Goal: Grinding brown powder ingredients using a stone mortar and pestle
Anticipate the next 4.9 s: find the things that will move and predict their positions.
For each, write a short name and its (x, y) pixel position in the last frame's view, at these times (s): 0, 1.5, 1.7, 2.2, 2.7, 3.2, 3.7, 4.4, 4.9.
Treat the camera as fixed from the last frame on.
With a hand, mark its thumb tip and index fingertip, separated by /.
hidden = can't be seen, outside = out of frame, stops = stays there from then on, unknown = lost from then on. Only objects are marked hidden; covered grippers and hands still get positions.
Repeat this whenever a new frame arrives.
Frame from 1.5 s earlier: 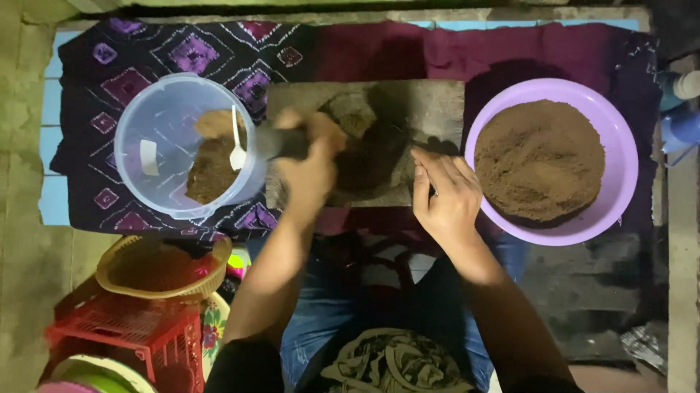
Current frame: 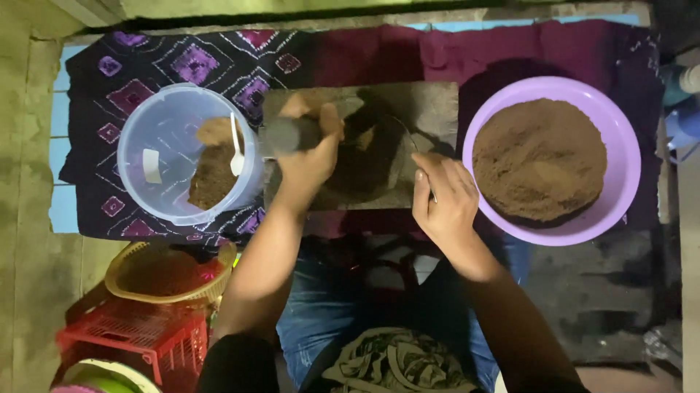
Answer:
dark cylindrical pestle: (305, 133) (302, 170) (300, 165) (297, 152) (317, 130) (305, 150) (300, 145) (331, 126) (290, 131)
left hand: (327, 104)/(321, 128) (335, 145)/(332, 165) (334, 141)/(328, 163) (333, 121)/(332, 154) (343, 110)/(340, 124) (334, 130)/(334, 151) (336, 114)/(328, 141) (359, 123)/(349, 122) (313, 113)/(314, 130)

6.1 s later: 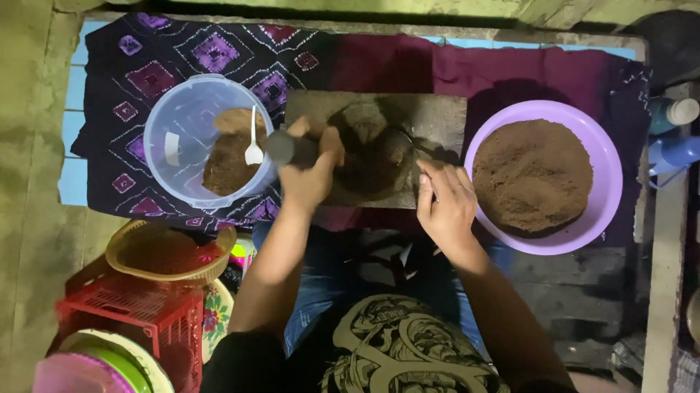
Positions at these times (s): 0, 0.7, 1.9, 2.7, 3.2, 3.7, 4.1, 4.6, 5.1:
dark cylindrical pestle: (305, 153) (327, 158) (360, 150) (342, 143) (342, 153) (293, 140) (292, 138) (293, 164) (294, 167)
metal spoon: (417, 151) (418, 159) (420, 155) (416, 166) (413, 163) (393, 164) (381, 189) (391, 140) (382, 177)
left hand: (334, 131)/(337, 150) (353, 145)/(355, 161) (388, 136)/(382, 144) (366, 118)/(360, 141) (358, 133)/(347, 154) (313, 121)/(307, 138) (311, 116)/(301, 125) (312, 144)/(307, 165) (301, 141)/(304, 165)
right hand: (426, 174)/(416, 162) (425, 173)/(416, 162) (423, 177)/(416, 163) (423, 185)/(414, 170) (417, 182)/(409, 168) (400, 167)/(395, 162) (397, 194)/(390, 193) (398, 142)/(397, 146) (395, 189)/(384, 187)

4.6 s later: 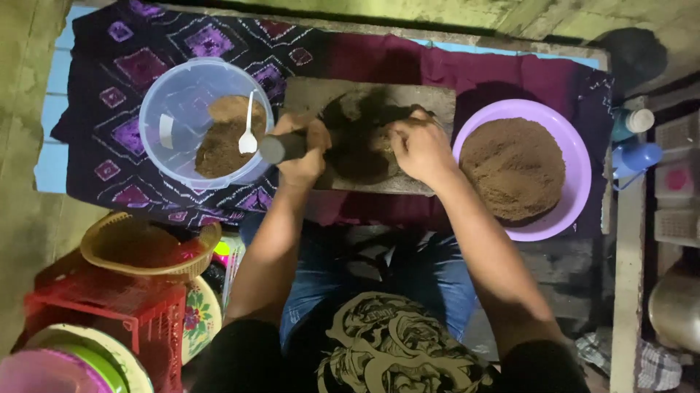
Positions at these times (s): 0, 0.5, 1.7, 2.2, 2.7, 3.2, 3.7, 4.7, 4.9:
dark cylindrical pestle: (303, 143) (303, 147) (298, 138) (297, 129) stops
metal spoon: (388, 133) (383, 162) (372, 172) (406, 129) (388, 167) (386, 138) (402, 129) (407, 125) (391, 149)
left hand: (322, 125)/(316, 144) (311, 122)/(313, 144) (312, 114)/(313, 135) (312, 106)/(317, 128) (307, 103)/(311, 119) stops
right hand: (395, 134)/(394, 139) (396, 173)/(385, 171) (377, 175)/(367, 176) (412, 143)/(406, 136) (400, 172)/(393, 174) (396, 141)/(399, 153) (410, 139)/(409, 143) (410, 141)/(409, 140) (401, 155)/(395, 158)

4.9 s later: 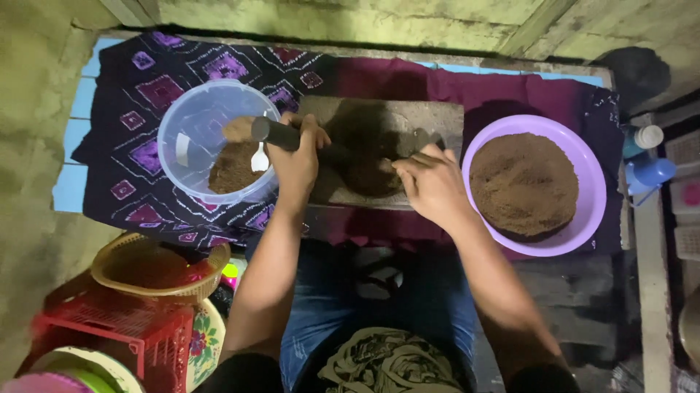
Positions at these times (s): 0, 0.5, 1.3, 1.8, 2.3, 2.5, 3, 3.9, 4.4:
dark cylindrical pestle: (297, 140) (296, 140) (296, 142) (321, 134) (322, 140) (328, 133) (352, 135) (355, 127) (352, 105)
metal spoon: (392, 164) (402, 153) (409, 144) (403, 167) (409, 171) (419, 164) (423, 166) (430, 174) (407, 153)
left hand: (309, 117)/(315, 134) (310, 121)/(314, 135) (310, 121)/(313, 134) (340, 108)/(343, 128) (345, 114)/(350, 138) (347, 126)/(349, 142) (367, 138)/(355, 130) (367, 113)/(370, 125) (374, 88)/(364, 102)
right hand: (401, 169)/(396, 172) (408, 164)/(401, 163) (421, 162)/(412, 155) (417, 175)/(404, 170) (422, 177)/(413, 177) (422, 169)/(414, 163) (424, 171)/(416, 164) (427, 174)/(419, 172) (402, 132)/(413, 137)

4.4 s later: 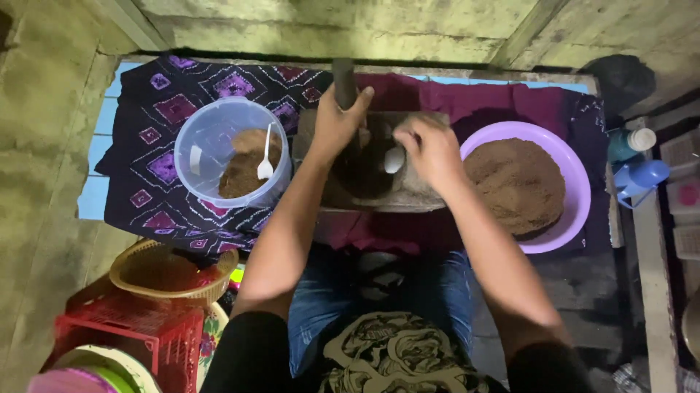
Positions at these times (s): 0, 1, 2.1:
dark cylindrical pestle: (349, 108) (353, 103) (376, 132)
left hand: (368, 94)/(360, 106) (328, 109)/(338, 76) (333, 110)/(339, 96)
right hand: (394, 132)/(405, 137) (429, 152)/(422, 149) (365, 135)/(364, 125)

